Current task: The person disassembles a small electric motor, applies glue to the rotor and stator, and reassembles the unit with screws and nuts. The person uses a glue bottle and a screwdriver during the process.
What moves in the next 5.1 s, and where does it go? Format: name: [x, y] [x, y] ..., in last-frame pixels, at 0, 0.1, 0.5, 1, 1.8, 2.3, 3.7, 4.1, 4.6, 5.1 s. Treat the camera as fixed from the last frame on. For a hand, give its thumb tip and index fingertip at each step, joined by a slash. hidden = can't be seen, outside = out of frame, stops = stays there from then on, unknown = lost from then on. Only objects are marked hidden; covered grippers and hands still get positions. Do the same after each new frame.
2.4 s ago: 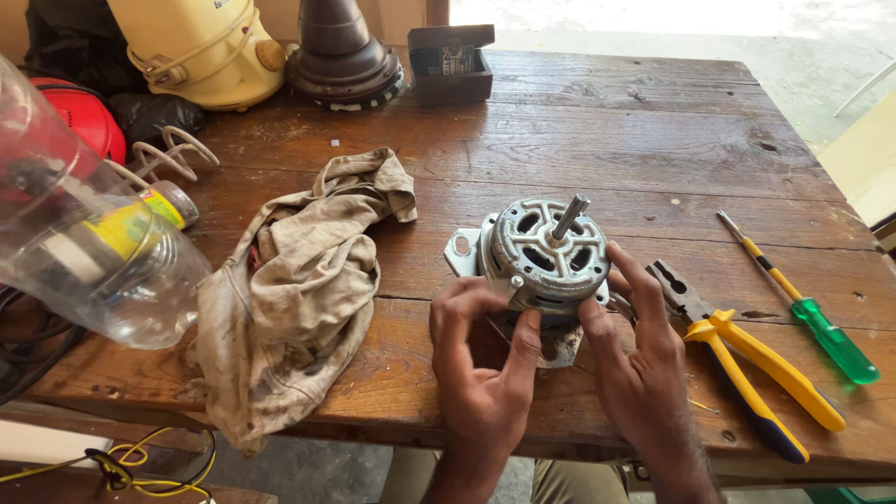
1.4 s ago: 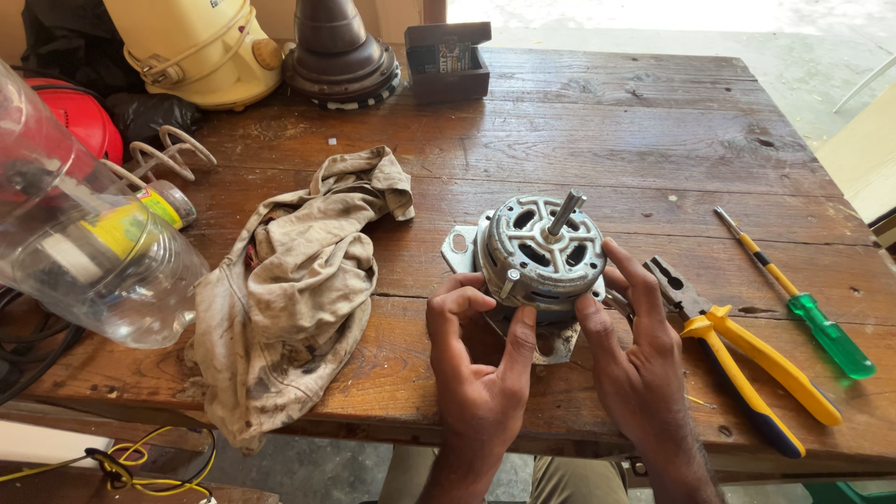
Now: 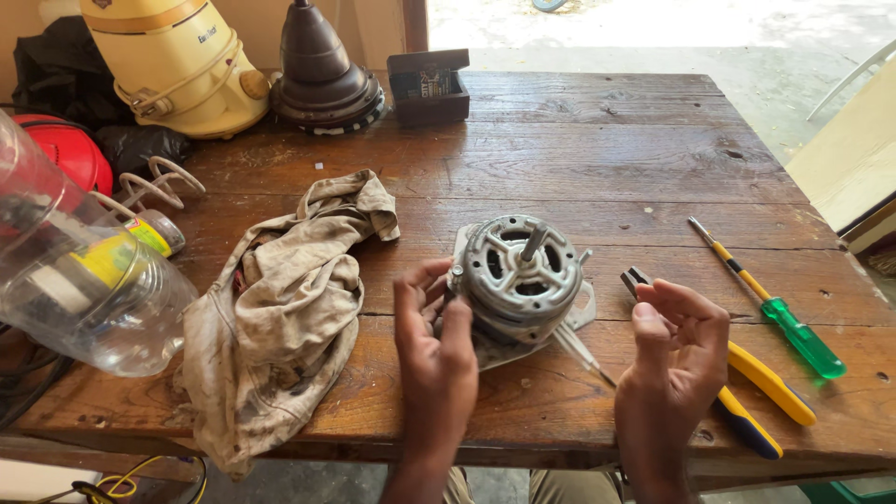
round silver motor end cover: [521, 269] [517, 269] [502, 264] [522, 278] [518, 279] [517, 279] [526, 272] [528, 266] [533, 255] [532, 249]
long steel bolt: [582, 259] [582, 259] [582, 259] [564, 335] [560, 335] [558, 336] [549, 333] [556, 326] [559, 316] [564, 314]
small steel nut: [588, 253] [588, 253] [588, 253] [570, 329] [565, 328] [563, 329] [557, 324] [563, 318] [567, 307] [572, 305]
left hand: [463, 306]/[455, 275] [456, 298]/[449, 268] [440, 256]/[445, 230] [454, 237]/[465, 215] [523, 398]/[524, 385] [545, 433]/[555, 407] [537, 364]/[445, 293] [541, 367]/[443, 295] [546, 356]/[451, 288] [546, 347]/[455, 275]
right hand: [646, 309]/[661, 289] [643, 308]/[659, 288] [620, 306]/[626, 282] [568, 341]/[585, 307] [552, 349]/[563, 330] [563, 349]/[565, 334] [543, 350]/[561, 338] [557, 344]/[560, 334] [559, 332]/[567, 316] [566, 318]/[579, 294]

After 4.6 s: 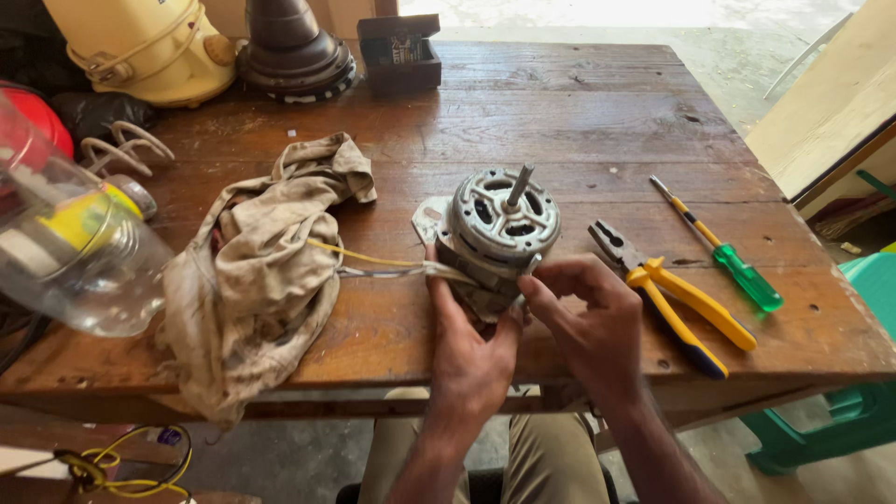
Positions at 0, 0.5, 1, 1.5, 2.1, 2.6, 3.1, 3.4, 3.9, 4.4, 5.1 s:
right hand: [531, 284]/[538, 269] [537, 271]/[549, 248] [538, 268]/[550, 246] [533, 269]/[543, 252] [538, 265]/[570, 227] [541, 259]/[567, 223] [557, 244]/[571, 219] [555, 246]/[577, 217] [557, 245]/[571, 218] [546, 252]/[570, 216] [542, 264]/[561, 228]

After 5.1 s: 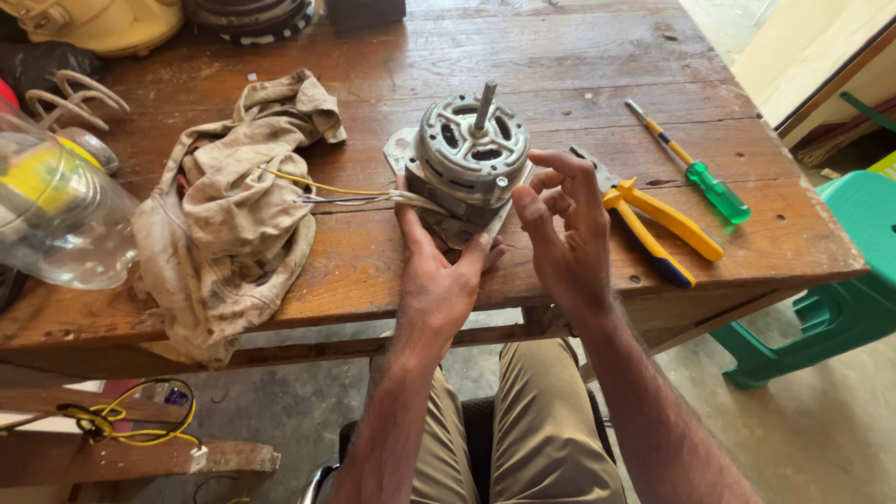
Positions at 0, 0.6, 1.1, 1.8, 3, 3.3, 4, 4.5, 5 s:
long steel bolt: [498, 189] [499, 195] [501, 194] [501, 194] [500, 196] [500, 196] [481, 202] stops
small steel nut: [501, 181] [503, 186] [503, 185] [503, 187] [502, 185] [493, 187] stops
left hand: [485, 236]/[400, 179] [494, 230]/[406, 173] [492, 232]/[405, 175] [487, 237]/[404, 179] [490, 237]/[404, 178] [491, 237]/[408, 178] [466, 234]/[405, 160] stops
right hand: [518, 193]/[536, 156] [513, 210]/[513, 179] [509, 215]/[514, 173] [511, 209]/[521, 164] [514, 215]/[504, 180] [518, 214]/[520, 173] [525, 215]/[535, 182] [485, 209]/[505, 173] [496, 187]/[499, 171]

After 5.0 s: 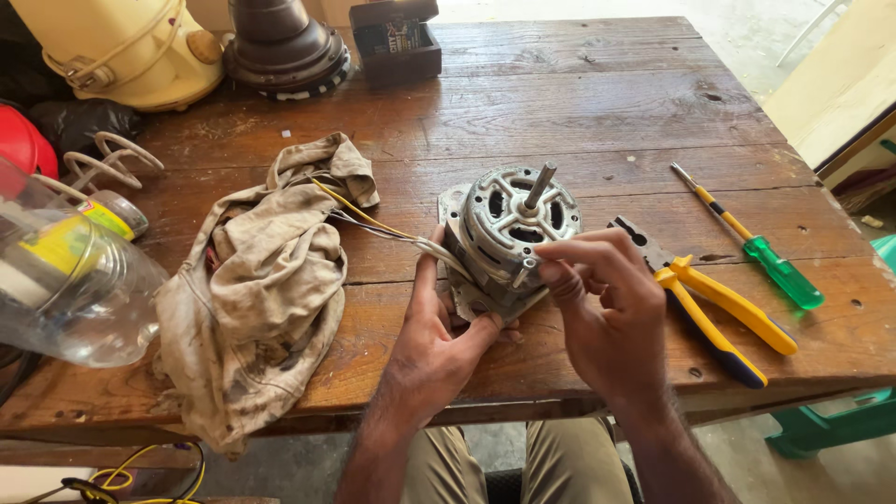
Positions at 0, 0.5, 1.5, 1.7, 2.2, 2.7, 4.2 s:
round silver motor end cover: [522, 214] [523, 216] [526, 214] [517, 210] [515, 209] [512, 204] [504, 211]
long steel bolt: [522, 274] [521, 273] hidden hidden hidden hidden [460, 288]
left hand: [498, 310]/[439, 226] [496, 311]/[439, 229] [516, 311]/[448, 242] [509, 302]/[443, 243] [506, 308]/[439, 234] [505, 305]/[460, 248] [470, 311]/[452, 271]
right hand: [539, 263]/[542, 245] [549, 257]/[546, 242] [531, 288]/[511, 258] [535, 278]/[524, 251] [551, 279]/[554, 251] [512, 310]/[521, 289] [597, 229]/[584, 240]

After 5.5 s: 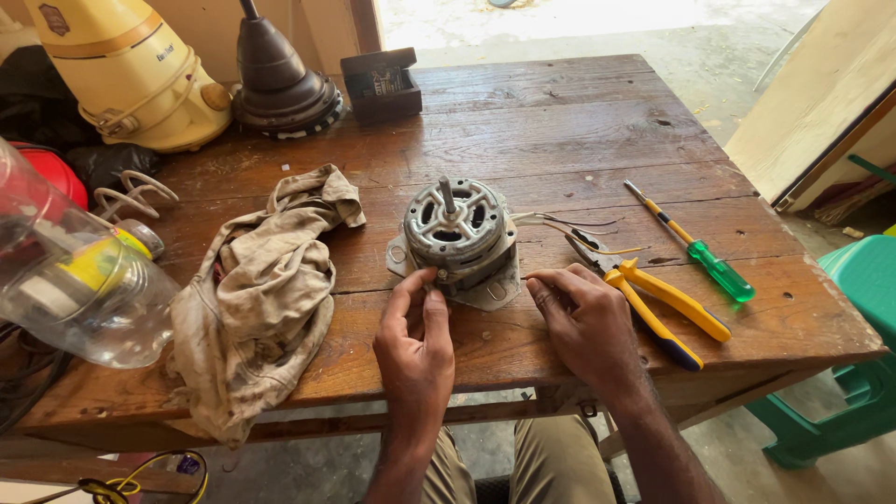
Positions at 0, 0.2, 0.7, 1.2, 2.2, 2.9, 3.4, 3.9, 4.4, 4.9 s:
round silver motor end cover: [454, 220] [454, 220] [454, 220] [454, 220] [454, 220] [454, 220] [454, 220] [454, 220] [454, 216] [463, 204]
long steel bolt: [427, 290] [431, 292] [432, 305] [428, 295] [429, 294] [404, 298] [387, 304] [361, 312] stops
small steel nut: [442, 273] [444, 274] [442, 276] [444, 276] [446, 272] [425, 277] hidden hidden hidden hidden
left hand: [437, 294]/[432, 274] [448, 286]/[436, 276] [446, 302]/[431, 283] [455, 306]/[432, 285] [458, 283]/[441, 278] [435, 287]/[423, 286] [396, 329]/[385, 313] [461, 314]/[438, 304] [462, 305]/[442, 312] [468, 304]/[449, 303]
right hand: [532, 284]/[532, 274] [529, 286]/[530, 275] [531, 288]/[531, 278] [531, 286]/[533, 275] [537, 284]/[539, 275] [540, 284]/[542, 276] [540, 284]/[542, 273] [532, 287]/[537, 272] [498, 313]/[499, 284] [514, 295]/[509, 273]

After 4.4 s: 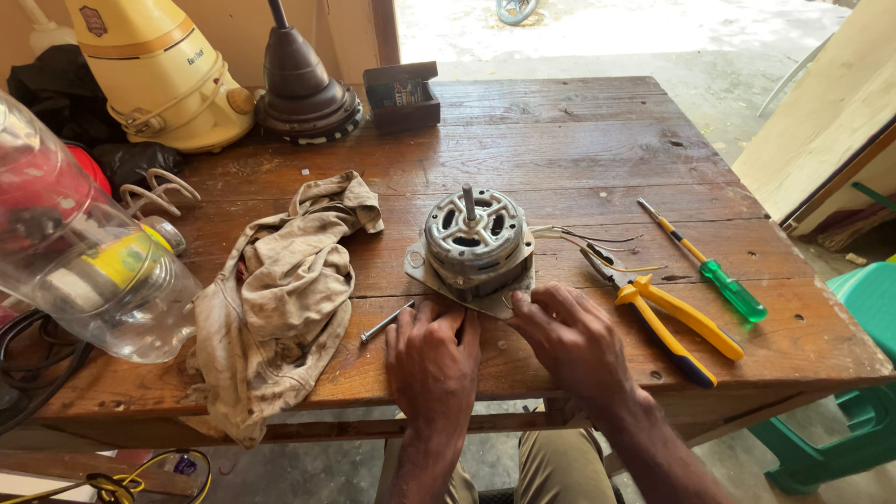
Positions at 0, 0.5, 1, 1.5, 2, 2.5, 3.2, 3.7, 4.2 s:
electric motor body with base plate and wires: [476, 262] [481, 255] [482, 231] [490, 249] stops
round silver motor end cover: [473, 227] [483, 215] [482, 192] [492, 211] stops
long steel bolt: hidden hidden [479, 290] [391, 328] [386, 340] [372, 365] [353, 349] stops
left hand: [472, 314]/[452, 321] [478, 314]/[460, 312] [487, 319]/[467, 325] [400, 353]/[385, 347] [401, 354]/[378, 345] [397, 351]/[384, 335] [478, 285]/[440, 236] [523, 265]/[458, 167] [529, 280]/[458, 177]
right hand: [509, 324]/[511, 296] [526, 306]/[522, 284] [530, 264]/[533, 248] [551, 287]/[550, 271] [439, 353]/[431, 327] [427, 346]/[423, 320] [514, 283]/[525, 255] [553, 240]/[566, 198] [569, 241]/[566, 200]

